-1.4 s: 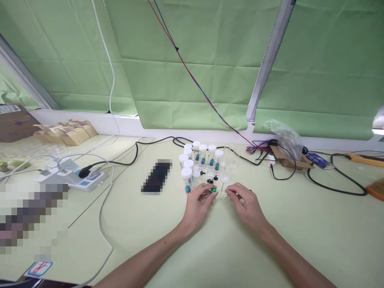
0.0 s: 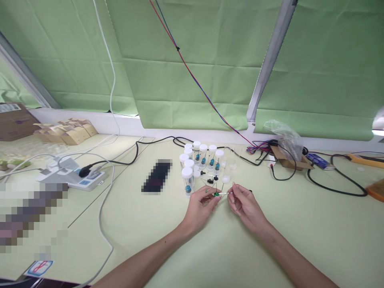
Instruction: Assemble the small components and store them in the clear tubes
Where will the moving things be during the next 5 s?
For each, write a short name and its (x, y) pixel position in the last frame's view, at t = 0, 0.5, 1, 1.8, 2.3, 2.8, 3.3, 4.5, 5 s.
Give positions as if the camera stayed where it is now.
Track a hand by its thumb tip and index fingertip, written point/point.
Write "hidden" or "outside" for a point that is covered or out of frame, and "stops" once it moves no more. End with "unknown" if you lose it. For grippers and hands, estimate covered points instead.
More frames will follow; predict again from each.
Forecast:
right hand: (234, 184)/(231, 195) (234, 183)/(231, 193) (233, 185)/(231, 191) (231, 185)/(229, 199) (230, 186)/(230, 199) (231, 187)/(226, 188) (232, 187)/(228, 192) (232, 187)/(228, 189) (232, 189)/(225, 188)

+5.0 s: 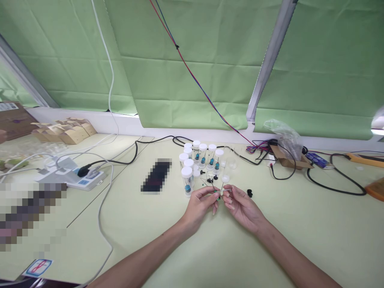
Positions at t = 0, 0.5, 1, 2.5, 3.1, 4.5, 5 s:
right hand: (232, 188)/(225, 188) (231, 188)/(226, 191) (232, 185)/(228, 196) (230, 189)/(228, 192) (227, 189)/(228, 198) stops

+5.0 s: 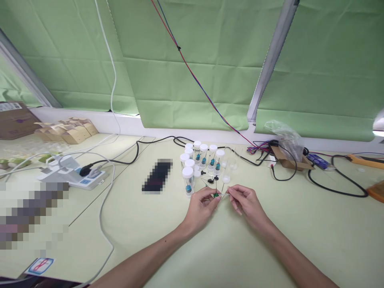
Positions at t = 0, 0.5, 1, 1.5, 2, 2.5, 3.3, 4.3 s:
right hand: (229, 188)/(229, 196) (229, 189)/(228, 193) (228, 190)/(225, 189) (229, 192)/(225, 197) (227, 191)/(227, 200) (228, 190)/(227, 194) (227, 192)/(224, 195) (227, 189)/(230, 199)

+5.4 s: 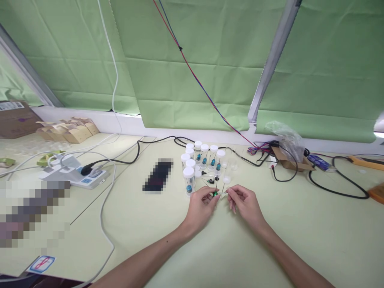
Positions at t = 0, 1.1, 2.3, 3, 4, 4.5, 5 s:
small green component with wire stem: (215, 194) (214, 192) (221, 204) (219, 202) (220, 201) (223, 195) (222, 193)
small black disc piece: hidden hidden (206, 191) (206, 191) (206, 184) (206, 189) (216, 193)
left hand: (219, 195)/(221, 192) (219, 195)/(216, 194) (215, 210)/(218, 210) (165, 179)/(166, 176) (209, 192)/(212, 190) (209, 196)/(214, 197) (218, 198)/(222, 193)
right hand: (228, 189)/(228, 197) (227, 195)/(225, 198) (223, 196)/(222, 204) (219, 198)/(220, 201) (221, 202)/(219, 203) (222, 195)/(220, 195) (222, 195)/(220, 193)

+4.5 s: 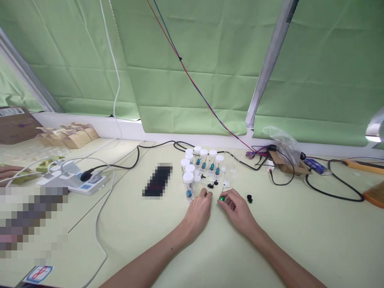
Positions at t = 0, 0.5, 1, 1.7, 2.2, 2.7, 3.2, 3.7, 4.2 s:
small black disc piece: (206, 194) (216, 197) (221, 199) (221, 197) (221, 195) (223, 195) (221, 195) (222, 197) (224, 199)
left hand: (209, 201)/(213, 202) (217, 203)/(221, 197) (221, 197)/(220, 196) (216, 189)/(214, 193) (216, 190)/(215, 194) (217, 191)/(216, 192) (215, 190)/(215, 191) (217, 193)/(217, 192) (218, 193)/(218, 195)
right hand: (222, 199)/(220, 200) (221, 200)/(220, 197) (219, 201)/(219, 197) (221, 199)/(221, 200) (224, 198)/(222, 196) (224, 197)/(223, 193) (224, 198)/(222, 195) (225, 195)/(224, 203) (227, 193)/(232, 210)

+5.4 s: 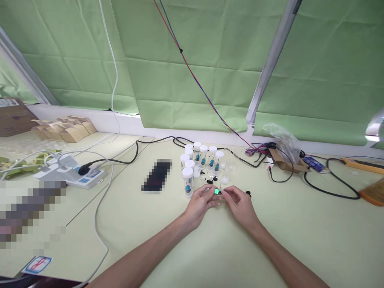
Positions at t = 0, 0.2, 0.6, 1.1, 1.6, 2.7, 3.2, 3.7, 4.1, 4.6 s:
right hand: (223, 192)/(223, 196) (225, 190)/(228, 203) (226, 190)/(227, 202) (222, 196)/(223, 193) (225, 191)/(228, 204) (223, 194)/(224, 197) (224, 192)/(224, 194) (224, 192)/(224, 198) (226, 189)/(225, 203) (224, 193)/(224, 200)

